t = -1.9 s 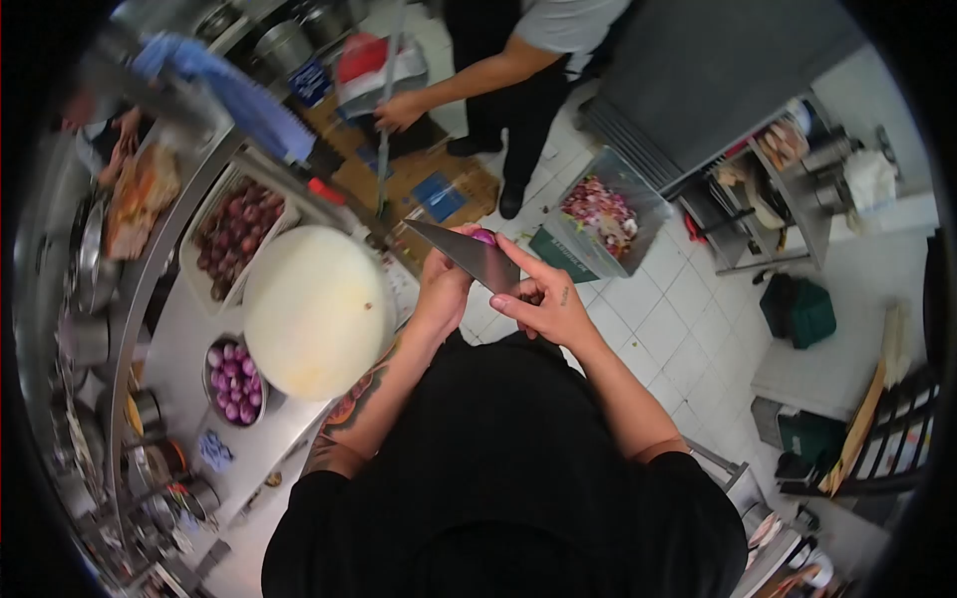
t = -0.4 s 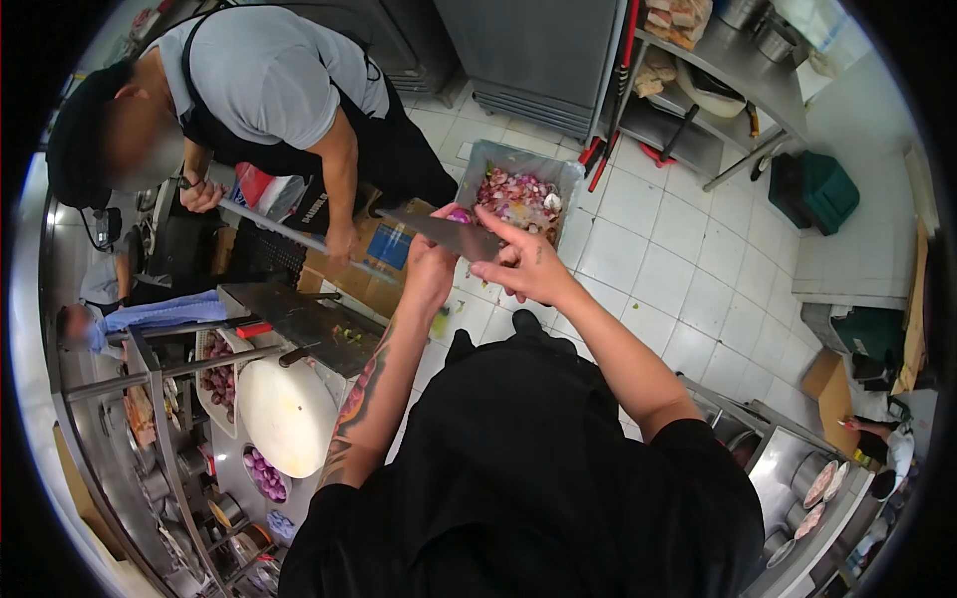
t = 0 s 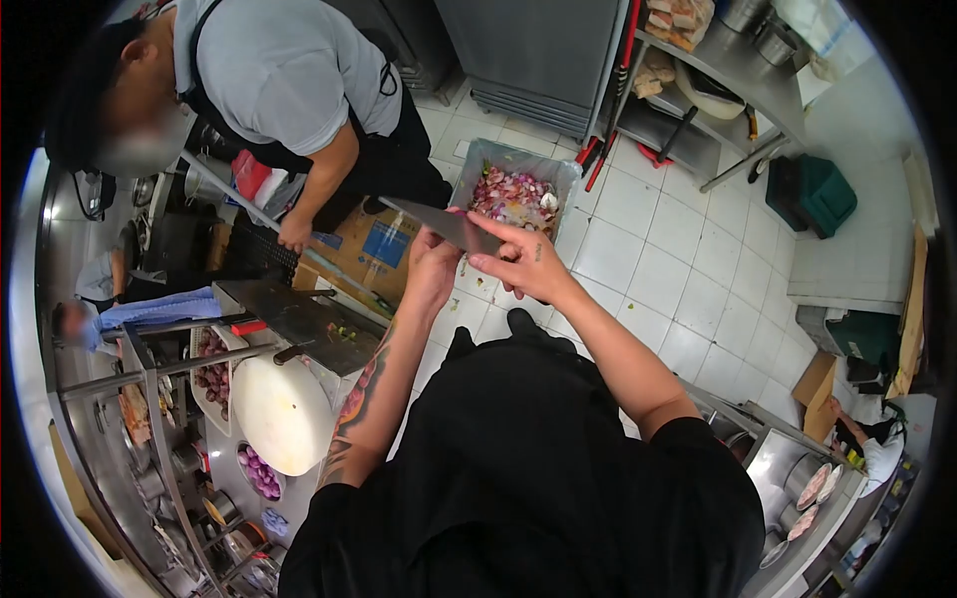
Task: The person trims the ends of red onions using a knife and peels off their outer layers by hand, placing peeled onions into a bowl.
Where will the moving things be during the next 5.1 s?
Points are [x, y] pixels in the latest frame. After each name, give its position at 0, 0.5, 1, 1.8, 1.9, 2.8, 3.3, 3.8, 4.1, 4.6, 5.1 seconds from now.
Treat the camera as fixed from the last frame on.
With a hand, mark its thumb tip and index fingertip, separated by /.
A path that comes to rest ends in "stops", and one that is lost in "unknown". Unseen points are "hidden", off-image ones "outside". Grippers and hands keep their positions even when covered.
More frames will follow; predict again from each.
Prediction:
chef's knife with black handle: [458, 230] [458, 233] [495, 207] [478, 224] [466, 246] [488, 222] [456, 259] [459, 251] [452, 263] [479, 219] [458, 251]
shiny purple onion: [455, 215] [461, 214] [463, 220] [459, 231] [460, 226] [458, 233] [458, 235] [453, 231] [451, 236] [456, 243] [457, 231]
left hand: [458, 229]/[455, 204] [460, 227]/[457, 199] [462, 219]/[462, 197] [458, 233]/[453, 207] [460, 236]/[455, 207] [456, 240]/[449, 209] [457, 253]/[451, 215] [447, 243]/[444, 216] [444, 244]/[448, 224] stops
right hand: [476, 260]/[475, 210] [476, 264]/[482, 206] [500, 226]/[504, 195] [493, 254]/[497, 210] [485, 273]/[488, 216] [498, 247]/[501, 208] [481, 289]/[475, 228] [477, 287]/[481, 226] [470, 296]/[480, 225] [485, 256]/[494, 216] [478, 282]/[483, 225]

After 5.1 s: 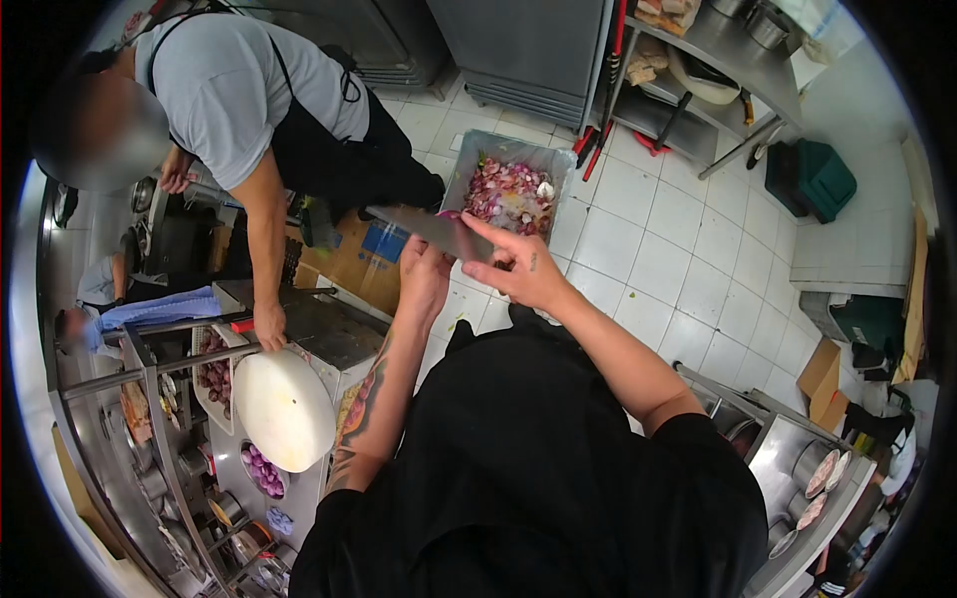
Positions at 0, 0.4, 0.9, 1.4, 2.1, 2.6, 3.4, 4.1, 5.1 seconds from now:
chef's knife with black handle: [449, 236] [447, 242] [485, 217] [450, 246] [456, 237] [457, 244] [448, 250] [450, 244] [444, 241]
right hand: [469, 267]/[473, 211] [466, 275]/[473, 214] [490, 240]/[494, 201] [471, 279]/[471, 215] [475, 274]/[473, 220] [475, 276]/[483, 210] [473, 277]/[479, 209] [471, 278]/[475, 215] [471, 271]/[480, 195]

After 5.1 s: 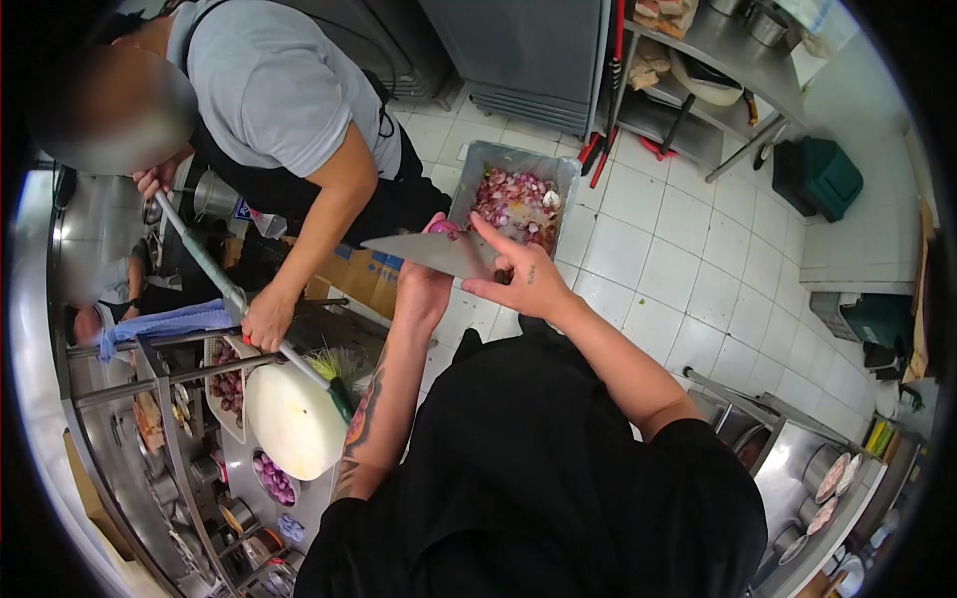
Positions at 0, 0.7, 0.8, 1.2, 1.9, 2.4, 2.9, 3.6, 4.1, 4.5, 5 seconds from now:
chef's knife with black handle: [446, 256] [451, 257] [451, 258] [450, 253] [445, 260] [459, 239] [448, 265] [448, 271] [510, 217] [497, 229] [437, 275]
left hand: [432, 236]/[441, 214] [443, 238]/[450, 219] [442, 238]/[449, 220] [445, 238]/[450, 217] [435, 237]/[444, 221] [442, 243]/[449, 223] [442, 247]/[446, 228] [444, 252]/[446, 232] [420, 229]/[436, 213] [424, 231]/[440, 221] [433, 249]/[442, 233]
right hand: [473, 285]/[480, 210] [473, 286]/[475, 217] [473, 287]/[475, 220] [469, 283]/[472, 222] [465, 290]/[474, 217] [480, 268]/[486, 219] [466, 297]/[470, 228] [468, 300]/[469, 235] [516, 227]/[516, 224] [509, 266]/[523, 220] [466, 307]/[468, 236]

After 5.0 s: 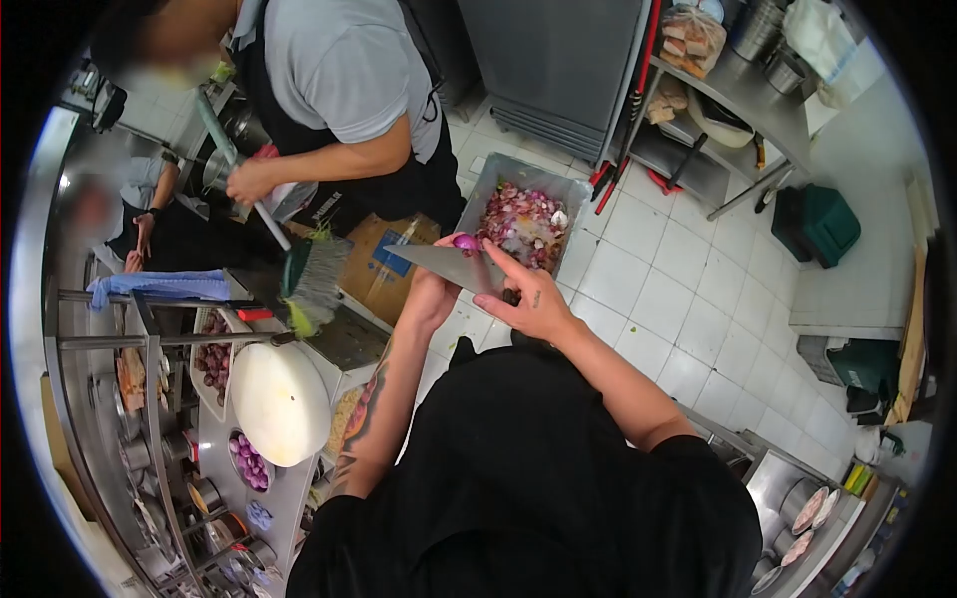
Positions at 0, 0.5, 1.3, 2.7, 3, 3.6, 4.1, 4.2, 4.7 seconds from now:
chef's knife with black handle: [456, 268] [459, 275] [465, 260] [293, 419] [281, 424] [263, 398] [269, 398] [270, 400] [261, 391]
shiny purple onion: [465, 245] [464, 252] [436, 311] [309, 436] [302, 446] [254, 462] hidden hidden hidden
left hand: [452, 244]/[461, 230] [454, 257]/[460, 241] [414, 290]/[442, 286] [286, 422]/[307, 427] [282, 445]/[291, 431] [264, 458]/[255, 456] stops
right hand: [480, 302]/[491, 234] [481, 305]/[480, 246] [487, 285]/[486, 237] [324, 420]/[317, 407] [308, 425]/[306, 411] [282, 423]/[277, 405] [285, 423]/[285, 407] [287, 426]/[286, 410] [278, 414]/[279, 402]

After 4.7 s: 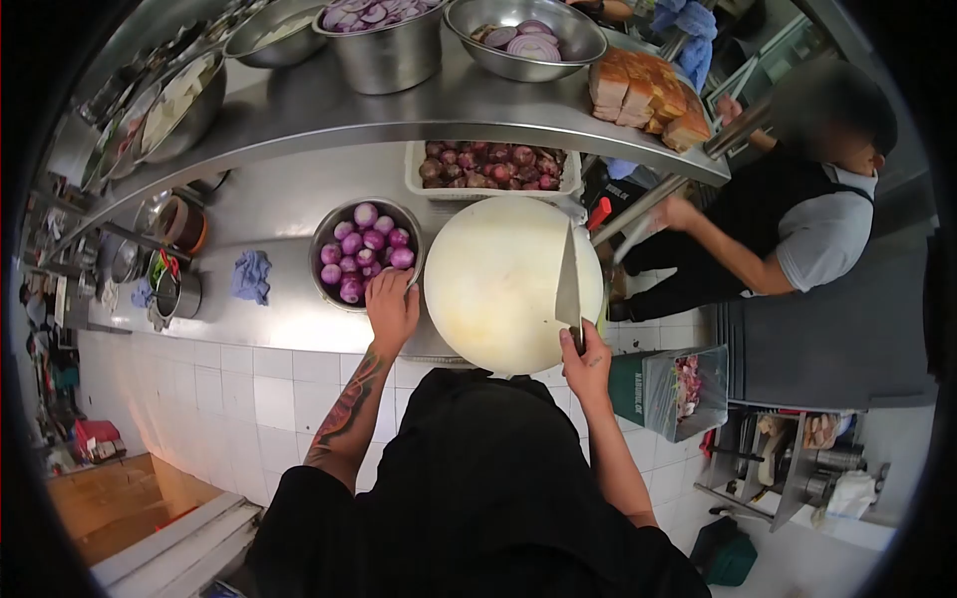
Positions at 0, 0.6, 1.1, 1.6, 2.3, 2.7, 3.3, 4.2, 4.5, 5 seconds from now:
chef's knife with black handle: [570, 287] [587, 337] [658, 356] [578, 367] [563, 343] [590, 295] [575, 286] [586, 300] stops
left hand: [413, 283]/[411, 267] [471, 327]/[466, 303] [611, 401]/[617, 364] [502, 411]/[513, 400] [475, 392]/[482, 369] [505, 384]/[501, 337] [485, 319]/[487, 306] [524, 156]/[524, 139] [534, 176]/[535, 155] [513, 145]/[507, 128]
right hand: [562, 330]/[567, 318] [597, 377]/[596, 360] [658, 399]/[659, 380] [574, 415]/[582, 386] [561, 389]/[565, 360] [592, 340]/[588, 317] [576, 325]/[580, 310] [574, 336]/[581, 329] stops

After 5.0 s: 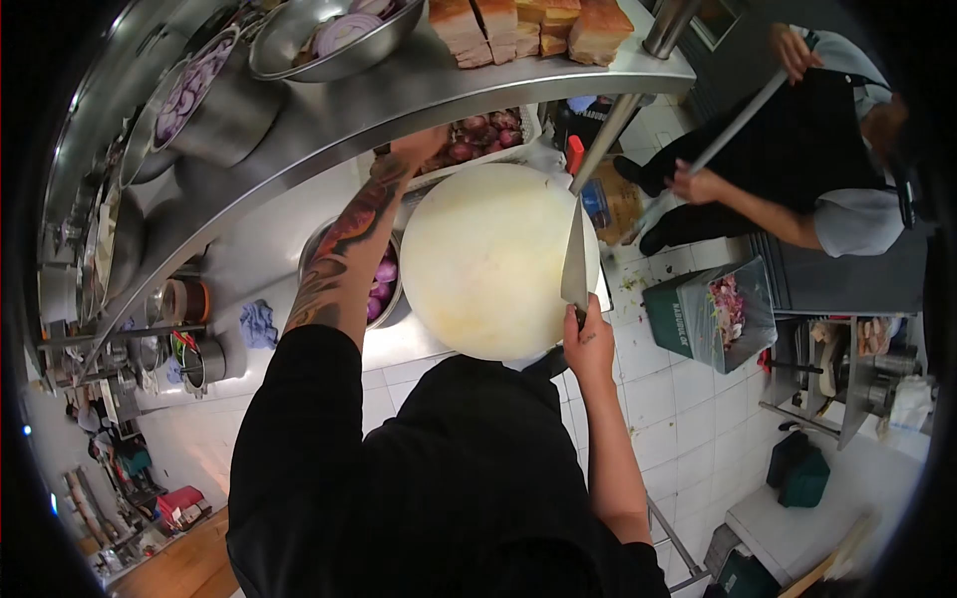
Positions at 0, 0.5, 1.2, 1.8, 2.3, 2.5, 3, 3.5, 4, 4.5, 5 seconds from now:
chef's knife with black handle: [576, 260] [577, 260] [564, 269] [630, 308] [777, 377] [764, 370] [783, 360] [766, 369] [797, 369] [799, 375] [764, 384]
red onion with dry brownish skin: hidden hidden [461, 222] [591, 324] [718, 352] [748, 362] [771, 358] [783, 361] [785, 359] [786, 365] [795, 374]
left hand: [452, 113]/[441, 97] [446, 121]/[443, 111] [451, 214]/[460, 200] [594, 325]/[591, 299] [724, 347]/[719, 339] [754, 363]/[746, 352] [776, 356]/[768, 349] [791, 358]/[781, 352] [787, 355]/[783, 349] [789, 366]/[785, 360] [800, 370]/[794, 367]
right hand: [571, 305]/[579, 292] [569, 308]/[579, 295] [563, 311]/[566, 289] [646, 341]/[645, 321] [768, 398]/[768, 392] [765, 399]/[766, 392] [787, 382]/[791, 369] [770, 389]/[769, 385] [796, 386]/[799, 376] [799, 393]/[807, 382] [766, 396]/[766, 394]

